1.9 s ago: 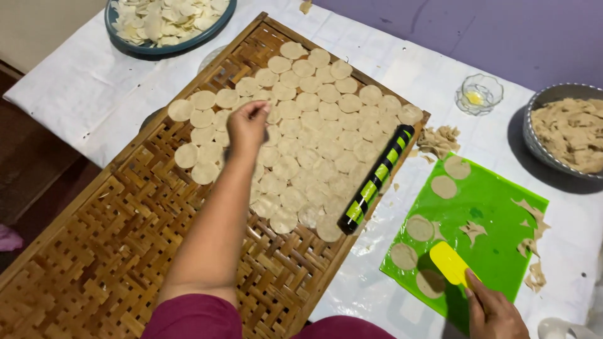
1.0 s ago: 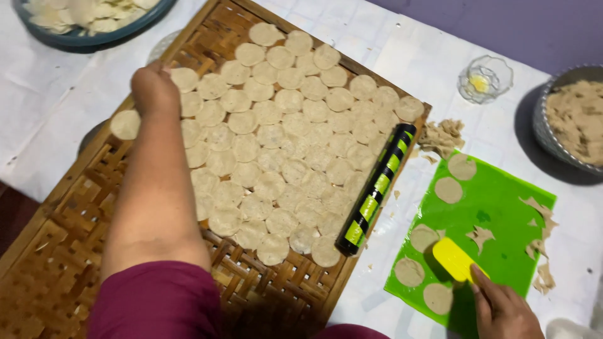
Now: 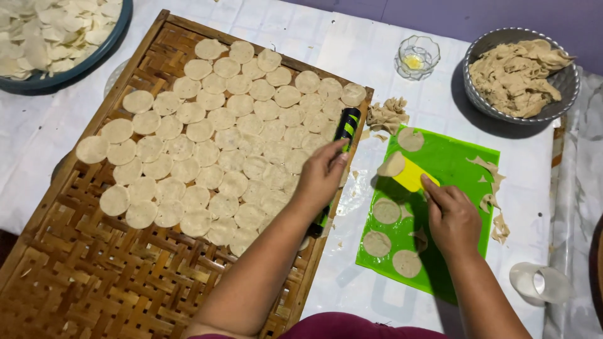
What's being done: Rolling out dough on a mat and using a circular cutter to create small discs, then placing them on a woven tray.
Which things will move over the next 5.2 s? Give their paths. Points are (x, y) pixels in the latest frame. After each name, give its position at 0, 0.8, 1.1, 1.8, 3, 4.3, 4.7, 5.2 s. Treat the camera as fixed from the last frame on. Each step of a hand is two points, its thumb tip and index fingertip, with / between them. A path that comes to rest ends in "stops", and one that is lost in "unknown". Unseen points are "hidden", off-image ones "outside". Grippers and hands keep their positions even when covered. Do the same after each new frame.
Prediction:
yellow spatula: (415, 178) (393, 185) (400, 193) (434, 189) (414, 171) (413, 196) (424, 189) (430, 213)
round dough disc: (391, 166) (245, 145) (109, 124) (121, 102) (118, 108) stops
round dough disc: (411, 138) (411, 138) (411, 138) (411, 138) (386, 157) (137, 72) (142, 77) (141, 78)
left hand: (348, 158)/(348, 142) (229, 144)/(230, 137) (104, 126)/(81, 107) (76, 89)/(106, 98) (353, 169)/(367, 174) (121, 68)/(119, 63) (118, 78)/(123, 73) (165, 91)/(140, 70)
right hand: (429, 196)/(425, 177) (415, 207)/(407, 187) (421, 212)/(413, 194) (452, 211)/(449, 194) (430, 189)/(426, 170) (434, 214)/(430, 199) (443, 209)/(440, 193) (450, 232)/(447, 216)

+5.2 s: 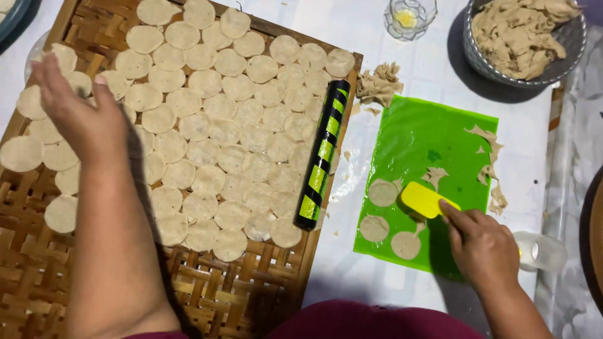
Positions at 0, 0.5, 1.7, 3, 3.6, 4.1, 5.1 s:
yellow spatula: (429, 202) (412, 220) (399, 210) (449, 225) (436, 221) (499, 254) (495, 191)
round dough disc: (383, 193) (383, 193) (76, 95) (105, 78) stops
ragged strip of dough trimmings: (489, 153) (489, 153) (489, 153) (489, 153) (489, 153) (489, 153) (462, 156)
left hand: (96, 81)/(49, 54) (295, 204)/(282, 176) (61, 102)/(66, 94) (152, 106)/(117, 68) (404, 277)/(402, 272) (410, 292)/(408, 288) (404, 292)/(398, 288)
right hand: (451, 223)/(447, 206) (436, 240)/(421, 225) (422, 228)/(416, 212) (473, 250)/(468, 233) (451, 241)/(444, 226) (502, 276)/(496, 250) (497, 214)/(496, 193)

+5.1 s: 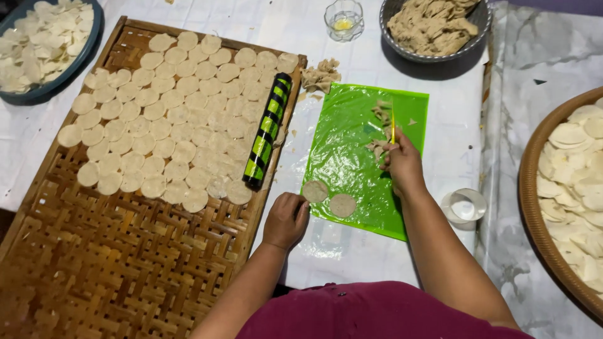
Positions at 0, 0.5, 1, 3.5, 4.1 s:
yellow spatula: (393, 127) (381, 213) (366, 214) (358, 181) (339, 196)
round dough disc: (342, 205) (342, 205) (342, 205) (119, 57) (114, 61)
left hand: (307, 204)/(305, 204) (302, 201)/(302, 201) (297, 199)/(300, 200) (104, 51)/(79, 33) (212, 125)/(194, 96)
right hand: (395, 146)/(398, 132) (398, 226)/(387, 215) (389, 224)/(373, 218) (374, 198)/(369, 181) (358, 208)/(348, 196)

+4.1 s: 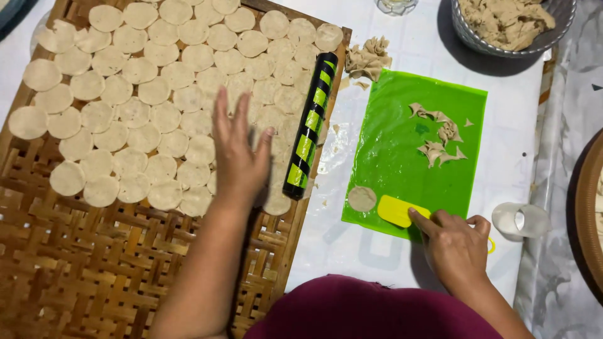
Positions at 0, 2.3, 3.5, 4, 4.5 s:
yellow spatula: (402, 213) (415, 198) (446, 144) (398, 77) (460, 132)
round dough disc: (362, 199) (93, 0) (62, 17) stops
clump of dough scraps: (367, 58) (367, 58) (367, 58) (377, 67) (435, 125)
ragged strip of dough trimmings: (439, 120) (439, 120) (420, 138) hidden hidden
left hand: (268, 129)/(247, 90) outside (381, 153)/(364, 127) (374, 105)/(356, 79) (413, 146)/(427, 128)
right hand: (427, 228)/(414, 214) (432, 208)/(430, 200) (461, 171)/(453, 151) (411, 84)/(404, 77) (480, 168)/(467, 141)

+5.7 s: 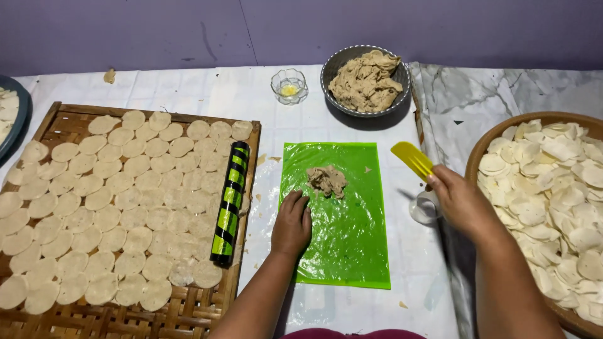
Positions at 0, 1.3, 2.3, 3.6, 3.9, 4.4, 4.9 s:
yellow spatula: (417, 163) (364, 92) (349, 184) (378, 244) stops
black and green striped rolling pin: (230, 203) (230, 203) (230, 203) (294, 191) (323, 177) (326, 177) (328, 181)
left hand: (306, 211)/(308, 200) (347, 86)/(326, 78) (327, 179)/(330, 172) (288, 209)/(289, 180) (324, 184)/(322, 162) (310, 163)/(299, 146) (314, 165)/(301, 148)
right hand: (431, 182)/(429, 181) (369, 89)/(368, 93) (370, 195)/(352, 177) (378, 212)/(373, 198) (350, 162)/(358, 167) (351, 163)/(360, 146) (348, 161)/(360, 142)

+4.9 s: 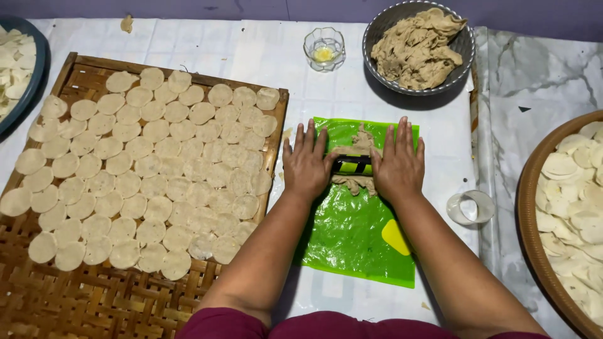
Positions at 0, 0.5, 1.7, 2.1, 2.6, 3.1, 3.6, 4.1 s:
black and green striped rolling pin: (351, 166) (352, 173) (353, 191) (350, 164) (348, 163) (345, 200) (347, 179) (350, 150)
left hand: (337, 149)/(324, 129) (352, 196)/(329, 147) (327, 189)/(325, 167) (323, 136)/(318, 118) (319, 140)/(316, 118) (320, 206)/(317, 181) (325, 164)/(320, 147) (326, 112)/(318, 95)
right hand: (376, 147)/(392, 126) (370, 167)/(388, 146) (378, 198)/(394, 176) (375, 139)/(387, 120) (369, 139)/(380, 121) (368, 204)/(389, 177) (369, 167)/(387, 148) (372, 116)/(384, 103)

